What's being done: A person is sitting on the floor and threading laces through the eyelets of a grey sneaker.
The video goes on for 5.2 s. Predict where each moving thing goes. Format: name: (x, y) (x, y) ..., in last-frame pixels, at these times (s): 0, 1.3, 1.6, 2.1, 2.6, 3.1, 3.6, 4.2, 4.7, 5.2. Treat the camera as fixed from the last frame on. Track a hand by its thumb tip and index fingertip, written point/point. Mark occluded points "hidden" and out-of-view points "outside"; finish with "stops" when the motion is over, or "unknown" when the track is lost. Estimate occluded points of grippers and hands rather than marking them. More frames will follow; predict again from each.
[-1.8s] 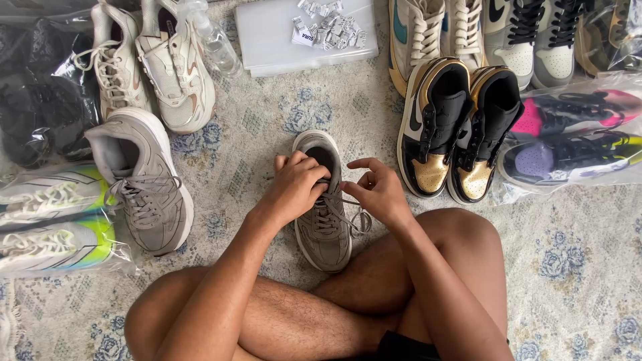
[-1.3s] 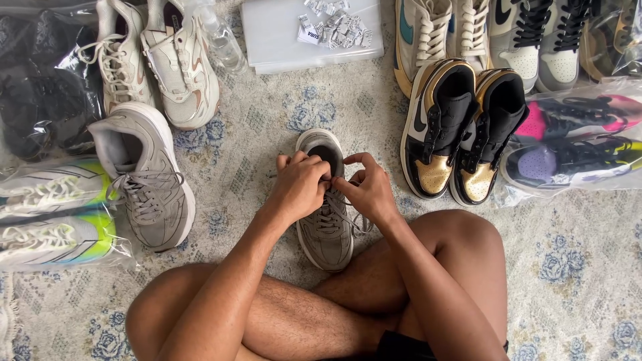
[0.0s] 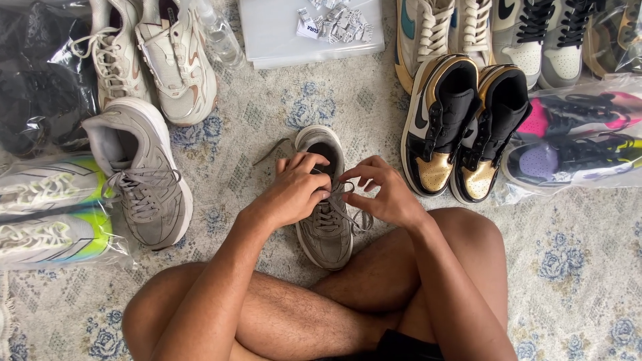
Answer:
grey sneaker: (323, 199) (323, 199) (324, 199) (323, 197) (324, 197) (323, 198) (324, 197) (324, 198) (323, 198) (311, 191)
left hand: (323, 193)/(321, 195) (328, 180)/(324, 180) (324, 179)/(320, 178) (328, 179)/(324, 182) (324, 174)/(318, 175) (328, 179)/(325, 182) (327, 179)/(328, 175) (320, 178)/(315, 178) (318, 178)/(316, 177) (333, 188)/(324, 183)
right hand: (346, 199)/(342, 179) (350, 188)/(350, 190) (342, 190)/(347, 187) (344, 188)/(346, 180) (344, 185)/(344, 176) (346, 186)/(344, 177) (346, 182)/(343, 175) (350, 181)/(335, 168) (337, 185)/(338, 163) (348, 177)/(345, 155)

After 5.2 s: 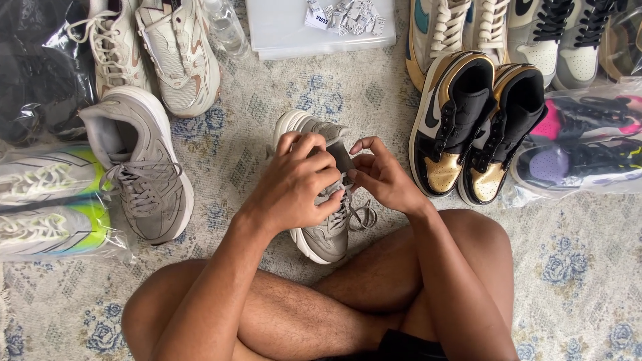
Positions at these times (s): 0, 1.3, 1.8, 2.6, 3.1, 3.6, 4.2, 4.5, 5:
grey sneaker: (317, 189) (314, 180) (309, 178) (313, 181) (313, 183) (313, 184) (317, 182) stops
grey shoelace: (340, 207) (328, 193) (322, 194) (322, 196) (322, 197) (322, 195) (321, 202) (326, 199) (331, 200)
left hand: (341, 186)/(331, 181) (323, 168)/(319, 170) (321, 171)/(320, 165) (323, 166)/(316, 170) (325, 176)/(321, 171) (312, 174)/(309, 176) (357, 172)/(357, 178) (349, 160)/(354, 162) (326, 188)/(311, 191)
right hand: (355, 174)/(352, 151) (344, 172)/(337, 159) (334, 171)/(331, 162) (337, 176)/(330, 157) (337, 178)/(330, 147) (337, 180)/(330, 150) (316, 192)/(318, 151) (380, 137)/(361, 166) (358, 143)/(351, 180)

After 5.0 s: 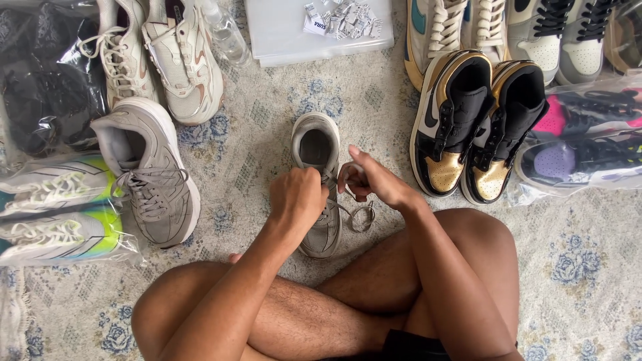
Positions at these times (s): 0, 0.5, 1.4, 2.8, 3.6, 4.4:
grey shoelace: (330, 203) (325, 196) (319, 194) (322, 196) (321, 194) (319, 198)
left hand: (325, 191)/(311, 194) (304, 185)/(306, 193) (318, 193)/(311, 173) (318, 176)/(321, 165) (317, 179)/(319, 173) (317, 180)/(318, 176)
right hand: (353, 146)/(348, 182) (347, 186)/(364, 202) (326, 191)/(323, 170) (333, 183)/(349, 182) (330, 183)/(331, 187) (334, 186)/(332, 188)

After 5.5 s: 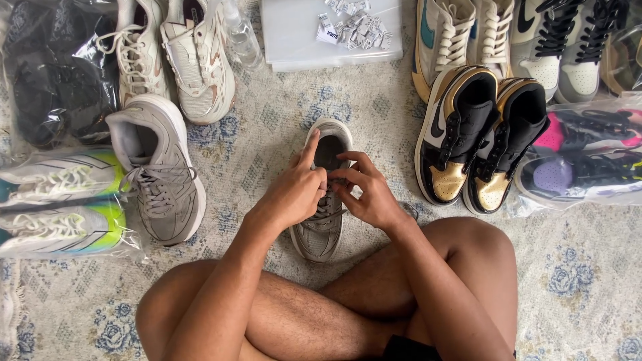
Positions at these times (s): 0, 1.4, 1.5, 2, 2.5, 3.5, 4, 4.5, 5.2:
grey sneaker: (321, 191) (324, 192) (326, 186) (328, 184) stops
left hand: (318, 190)/(319, 189) (318, 205)/(310, 208) (322, 202)/(312, 206) (329, 179)/(328, 169) (332, 178)/(333, 169) (329, 175)/(332, 170) (331, 176)/(333, 168) (330, 175)/(334, 167) (337, 176)/(334, 172)
right hand: (340, 185)/(332, 176) (344, 192)/(341, 180) (347, 189)/(342, 177) (348, 187)/(338, 164) (348, 185)/(340, 154) (338, 180)/(350, 172) (343, 179)/(345, 178) (344, 183)/(344, 183) (345, 188)/(344, 188)

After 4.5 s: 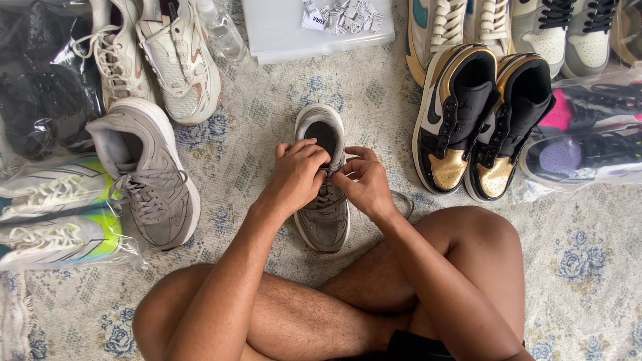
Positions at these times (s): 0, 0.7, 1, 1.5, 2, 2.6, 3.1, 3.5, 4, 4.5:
left hand: (323, 173)/(326, 165) (329, 174)/(326, 170) (329, 172)/(327, 169) (321, 171)/(327, 172) (318, 174)/(327, 169) (325, 177)/(321, 177) (326, 178)/(320, 179) (326, 178)/(321, 179) (326, 177)/(323, 177) (324, 178)/(322, 173)

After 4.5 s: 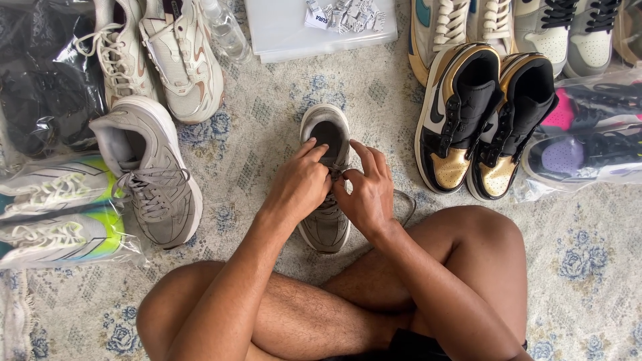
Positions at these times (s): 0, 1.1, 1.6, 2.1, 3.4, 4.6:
grey shoelace: (331, 193) (334, 193) (335, 193) (334, 195) (325, 189) (312, 190)
left hand: (326, 177)/(324, 172) (322, 180)/(317, 166) (322, 184)/(317, 169) (321, 187)/(317, 182) (314, 183)/(320, 172) (249, 165)/(252, 178)
right hand: (343, 178)/(345, 178) (343, 181)/(343, 182) (342, 177)/(344, 177) (343, 176)/(344, 175) (343, 191)/(330, 160) (329, 206)/(332, 200)

